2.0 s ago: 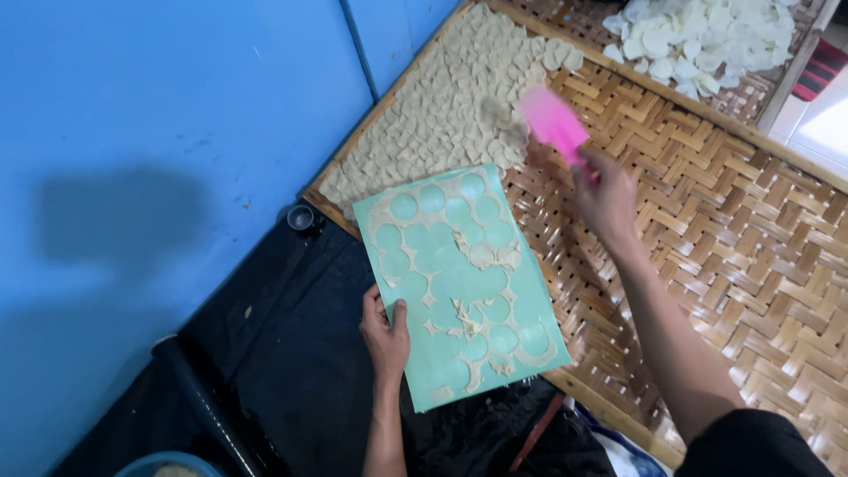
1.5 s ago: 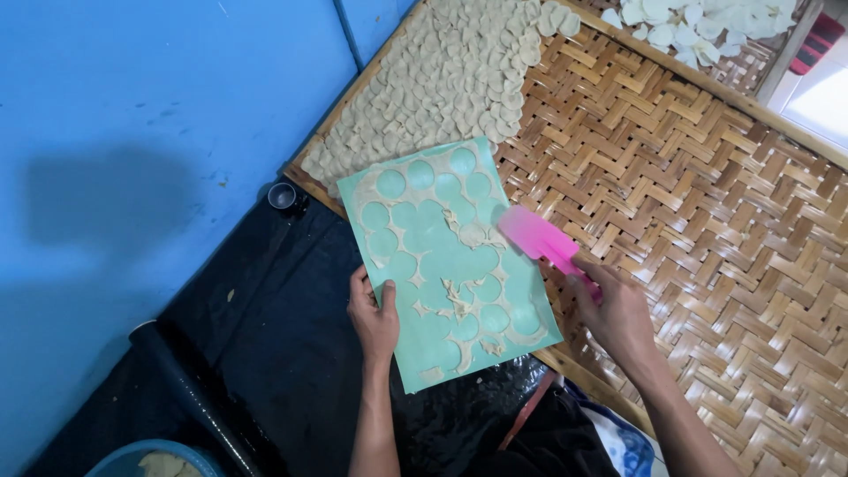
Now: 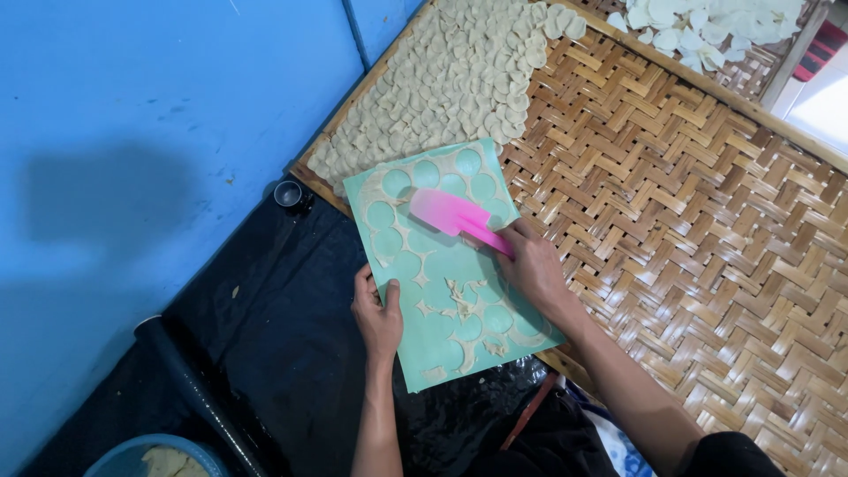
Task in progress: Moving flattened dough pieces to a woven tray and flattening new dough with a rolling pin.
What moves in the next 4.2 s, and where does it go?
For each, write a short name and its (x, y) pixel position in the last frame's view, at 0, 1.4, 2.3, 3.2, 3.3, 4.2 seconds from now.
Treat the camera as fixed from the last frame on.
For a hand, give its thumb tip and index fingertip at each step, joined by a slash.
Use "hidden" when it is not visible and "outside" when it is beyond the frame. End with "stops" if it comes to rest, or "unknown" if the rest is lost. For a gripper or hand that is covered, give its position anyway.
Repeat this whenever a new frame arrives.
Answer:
pink spatula: (466, 220) (495, 192) (504, 175) (497, 200) (499, 208) (529, 249)
right hand: (497, 253)/(498, 234) (514, 232)/(519, 222) (515, 214)/(523, 210) (527, 238)/(525, 228) (530, 242)/(527, 224) (554, 283)/(554, 262)

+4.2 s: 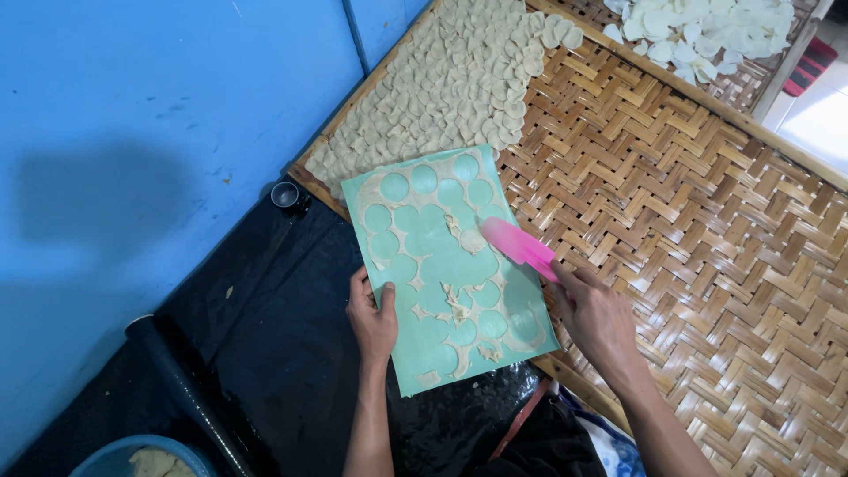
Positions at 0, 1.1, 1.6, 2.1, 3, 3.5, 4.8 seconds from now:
pink spatula: (530, 252) (528, 255) (521, 257) (519, 266) (529, 257) (505, 273) (589, 105)
small flattened dough piece: (472, 241) (473, 244) (470, 244) (455, 252) (458, 256) (454, 253) (556, 67)
right hand: (554, 287)/(554, 265) (548, 288)/(548, 269) (546, 292)/(544, 272) (544, 296)/(546, 281) (553, 289)/(557, 273) (529, 304)/(530, 290) (592, 136)/(602, 121)

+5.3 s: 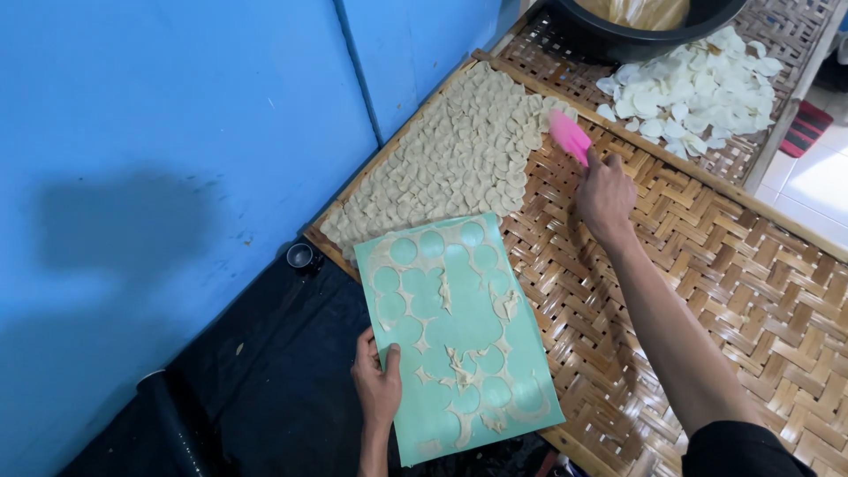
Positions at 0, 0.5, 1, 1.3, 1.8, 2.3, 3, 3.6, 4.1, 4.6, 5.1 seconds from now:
green plastic sheet: (456, 337) (457, 334) (337, 461) (335, 461) (345, 469) (331, 457) (318, 444) (319, 430) (330, 426) (325, 418) (317, 418)
pink spatula: (574, 143) (555, 186) (451, 353) (441, 386) (448, 385) (403, 368) (411, 424) (437, 456) (460, 405) (391, 451) (466, 424)
dough scraps: (460, 370) (462, 371) outside outside outside outside outside (364, 451) (337, 460) (345, 447) (343, 443)
left hand: (394, 346)/(382, 327) (395, 344)/(383, 322) outside outside outside outside outside outside outside outside outside
right hand: (586, 169)/(590, 150) (569, 222)/(576, 204) (490, 395)/(484, 366) (479, 425)/(472, 397) (479, 425)/(479, 397) (441, 399)/(428, 375) (458, 442)/(441, 415) outside/(463, 455) (510, 449)/(490, 414) outside/(420, 461) (523, 469)/(496, 439)

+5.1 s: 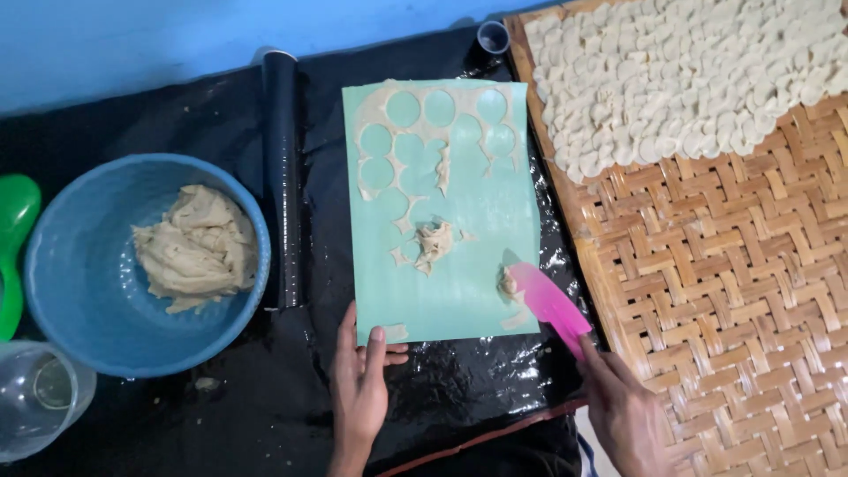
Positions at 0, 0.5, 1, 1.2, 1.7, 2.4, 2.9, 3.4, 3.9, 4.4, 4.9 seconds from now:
green plastic sheet: (444, 212) (457, 216) (448, 219) (450, 219) (455, 224) (447, 250) (450, 257) (440, 255) (449, 257) (454, 264) (447, 251)
pink spatula: (558, 310) (552, 293) (425, 333) (460, 270) (477, 265) (523, 243) (543, 185) (561, 214) (554, 185) (522, 172) (498, 151)
dough scraps: (433, 244) (433, 244) (433, 244) (428, 272) (406, 302) stops
left hand: (377, 327)/(364, 299) (377, 328)/(369, 301) (325, 344)/(366, 309) (323, 341)/(366, 313) (389, 344)/(374, 311) (381, 354)/(354, 320) (385, 367)/(362, 318) (372, 364)/(349, 319) (381, 369)/(359, 322) (379, 371)/(361, 319) (370, 355)/(354, 306)
right hand: (588, 374)/(585, 338) (573, 355)/(575, 317) (464, 385)/(451, 348) (495, 333)/(487, 291) (513, 322)/(510, 285) (550, 301)/(548, 263) (559, 228)/(560, 214) (580, 274)/(581, 234) (571, 242)/(575, 217) (546, 221)/(547, 192) (527, 199)/(525, 170)

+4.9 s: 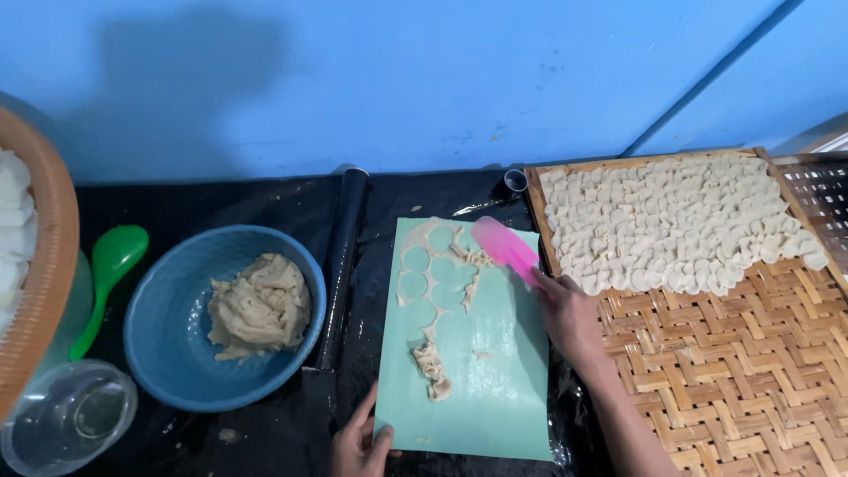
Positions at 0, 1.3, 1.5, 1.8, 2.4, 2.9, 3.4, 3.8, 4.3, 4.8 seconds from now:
green plastic sheet: (465, 335) (469, 335) (468, 334) (471, 332) (470, 320) (471, 306) stops
pink spatula: (513, 253) (484, 251) (436, 290) (508, 273) (481, 305) (527, 356) (505, 348) (492, 368) (495, 370) (502, 334)
dough scraps: (432, 367) (432, 367) (432, 367) (432, 367) (432, 367) (432, 367) (432, 367) (444, 340) (443, 337) (451, 356)
left hand: (386, 430)/(376, 381) (390, 426)/(380, 382) (393, 426)/(381, 382) (389, 415)/(382, 381) (396, 413)/(389, 380) (397, 402)/(391, 372) stops
right hand: (536, 293)/(535, 269) (511, 284)/(505, 262) (470, 311)/(457, 291) (539, 319)/(528, 294) (521, 335)/(515, 311) (560, 408)/(558, 378) (532, 406)/(527, 377) (546, 435)/(532, 393) (545, 433)/(527, 396) (538, 386)/(534, 349)

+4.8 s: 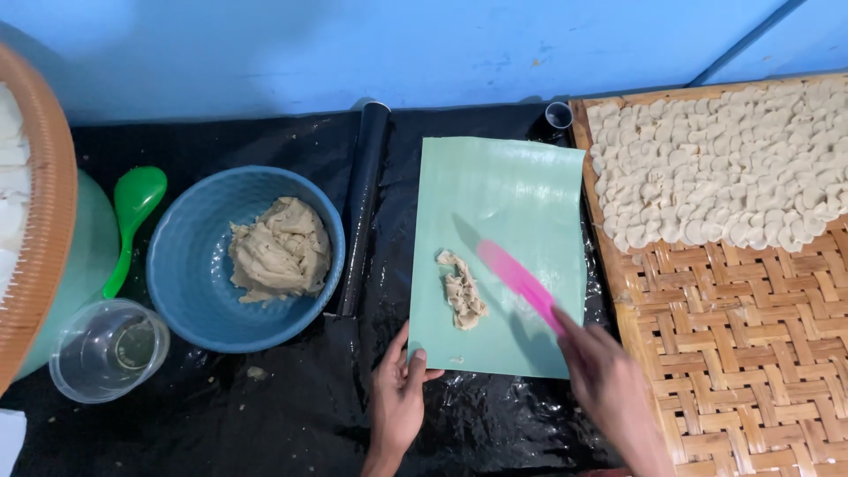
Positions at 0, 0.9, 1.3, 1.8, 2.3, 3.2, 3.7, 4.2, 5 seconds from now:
green plastic sheet: (500, 254) (503, 257) (470, 261) stops
pink spatula: (527, 288) (544, 300) (585, 283) (554, 305) (623, 262) stops
black rolling pin: (360, 208) (360, 208) (360, 208) (377, 217) (393, 208) (438, 305) (452, 277) (449, 306) (456, 307)
blue bowl of dough: (245, 258) (245, 258) (245, 258) (235, 248) (223, 254) stops
left hand: (420, 349)/(414, 321) (423, 350)/(415, 323) (398, 298)/(355, 262) (387, 277)/(345, 241) (394, 305)/(356, 258) (431, 329)/(408, 274) (433, 245)/(406, 200) (431, 333)/(417, 292) (433, 295)/(401, 246)
right hand: (562, 343)/(560, 305) (585, 359)/(576, 320) (604, 349)/(607, 315) (590, 350)/(592, 318) (602, 331)/(624, 297) (488, 305)/(491, 261) (489, 227)/(500, 190) (501, 289)/(508, 249) (488, 273)/(504, 226)

